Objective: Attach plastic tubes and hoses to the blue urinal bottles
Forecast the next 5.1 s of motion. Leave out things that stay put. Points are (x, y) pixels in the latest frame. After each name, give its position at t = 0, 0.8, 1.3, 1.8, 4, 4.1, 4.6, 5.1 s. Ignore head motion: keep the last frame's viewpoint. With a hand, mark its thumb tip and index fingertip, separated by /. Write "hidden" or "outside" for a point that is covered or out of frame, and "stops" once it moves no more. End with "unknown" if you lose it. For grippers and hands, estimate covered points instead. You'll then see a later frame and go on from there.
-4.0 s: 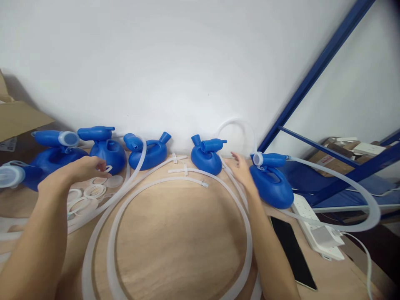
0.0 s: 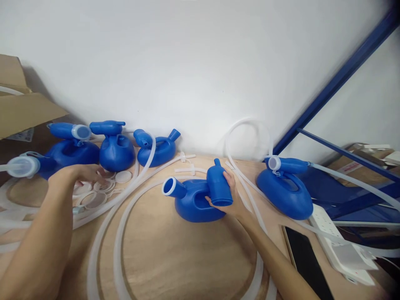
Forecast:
blue urinal bottle: (197, 202) (197, 205) (210, 223) (209, 225) (199, 218) (199, 219) (206, 222) (209, 223)
blue funnel cup: (219, 185) (217, 189) (216, 193) (214, 194) (204, 194) (203, 195) (207, 193) (210, 195)
white plastic ring: (168, 187) (166, 190) (165, 182) (170, 176) stops
white plastic ring: hidden (116, 170) (207, 206) (204, 203) (190, 198) (189, 200) (195, 195) hidden
translucent cap with strap: (123, 177) (123, 177) (123, 177) (123, 177) hidden (120, 175) (185, 198) (198, 202)
left hand: (115, 176)/(105, 175) (126, 173)/(117, 167) (206, 222)/(221, 211) (202, 212)/(214, 195) unknown
right hand: (206, 198)/(222, 172) (208, 198)/(220, 175) (206, 203)/(207, 181) (204, 206)/(209, 180) (205, 202)/(206, 182) (206, 201)/(204, 184) (205, 202)/(207, 180) (204, 205)/(205, 181)

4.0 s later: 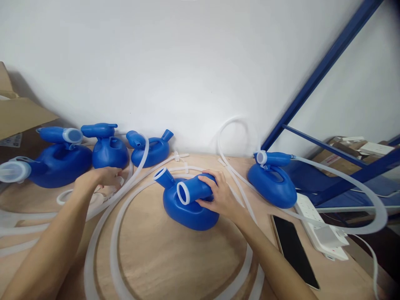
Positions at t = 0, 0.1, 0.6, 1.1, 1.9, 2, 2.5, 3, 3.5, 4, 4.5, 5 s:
blue urinal bottle: (190, 210) (190, 210) (196, 212) (199, 213) (200, 211) (198, 209) (197, 194) stops
blue funnel cup: (196, 189) (195, 190) (199, 187) (201, 188) (190, 186) (182, 176) (198, 212) (201, 213) (199, 207) (194, 208) (194, 205) (192, 204)
translucent cap with strap: hidden (114, 176) (176, 190) (187, 193) (165, 191) (155, 174) (171, 194) (167, 208) (171, 194) (167, 198) (169, 198) (194, 199)
right hand: (197, 196)/(197, 177) (198, 196)/(195, 180) (197, 197)/(197, 175) (196, 199)/(196, 176) (196, 203)/(210, 161) (197, 209)/(211, 161) (193, 234)/(193, 189) (214, 232)/(190, 186) (195, 224)/(192, 186) (189, 228)/(188, 190) (192, 218)/(189, 180) (205, 200)/(192, 184)

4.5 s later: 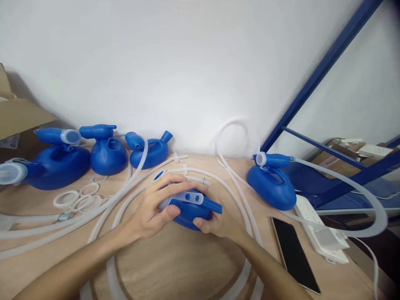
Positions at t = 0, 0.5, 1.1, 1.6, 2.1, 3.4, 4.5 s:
blue urinal bottle: (191, 212) (191, 212) (191, 212) (191, 212) (191, 212) (191, 212) (200, 211)
blue funnel cup: (193, 208) (190, 208) (186, 215) (192, 226) (191, 226) (197, 208) (190, 179)
translucent cap with strap: (166, 202) (191, 202) (195, 208) (196, 214) (195, 217) (174, 205) (189, 203)
left hand: (180, 210)/(195, 185) (188, 206)/(192, 202) (188, 211)/(191, 218) (187, 213)/(198, 215) (181, 217)/(196, 224) (180, 222)/(190, 183) (185, 204)/(197, 198)
right hand: (190, 222)/(188, 182) (204, 203)/(190, 187) (200, 200)/(198, 203) (201, 207)/(203, 217) (195, 214)/(202, 217) (202, 220)/(200, 216) (202, 215)/(196, 183)

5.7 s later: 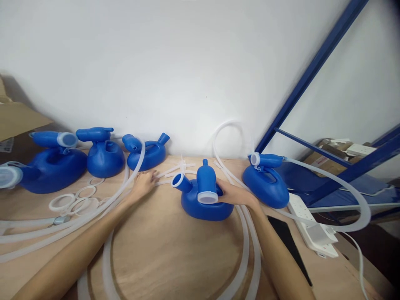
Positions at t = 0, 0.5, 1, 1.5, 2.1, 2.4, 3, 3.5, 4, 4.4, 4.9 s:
translucent cap with strap: (208, 197) (208, 198) (207, 197) (208, 197) (206, 199) (205, 199) (202, 202) (199, 202) stops
translucent hose with cap: (103, 215) (96, 239) (65, 214) (101, 209) (104, 209) (104, 207) (128, 197) (135, 193) stops
left hand: (156, 176)/(157, 171) (149, 156)/(149, 154) (127, 163)/(132, 156) (144, 174)/(152, 170) (172, 188)/(178, 174) (169, 188)/(180, 175) (189, 193)/(183, 180) (187, 193)/(188, 171) (185, 194)/(192, 168) (185, 187)/(192, 168) (184, 186)/(187, 179)
right hand: (208, 202)/(201, 176) (208, 197)/(202, 181) (208, 195)/(202, 182) (208, 195)/(201, 181) (205, 199)/(200, 181) (204, 200)/(200, 180) (204, 200)/(203, 186) stops

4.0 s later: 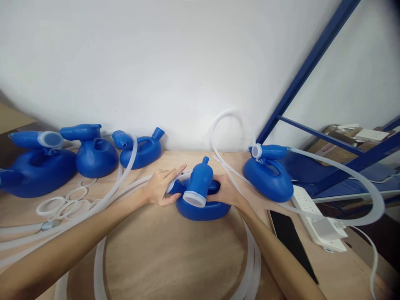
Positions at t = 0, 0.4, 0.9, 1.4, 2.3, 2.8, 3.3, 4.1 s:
left hand: (179, 192)/(186, 165) (180, 185)/(187, 164) (179, 184)/(183, 176) (178, 194)/(181, 177) (177, 180)/(186, 181) (183, 182)/(187, 181) (184, 182)/(180, 187) (184, 185)/(183, 187)
right hand: (201, 198)/(200, 184) (199, 199)/(199, 184) (199, 198)/(199, 182) (201, 201)/(202, 166) (202, 209)/(206, 173) (202, 210)/(206, 171) (202, 210)/(205, 170) (204, 207)/(205, 172)

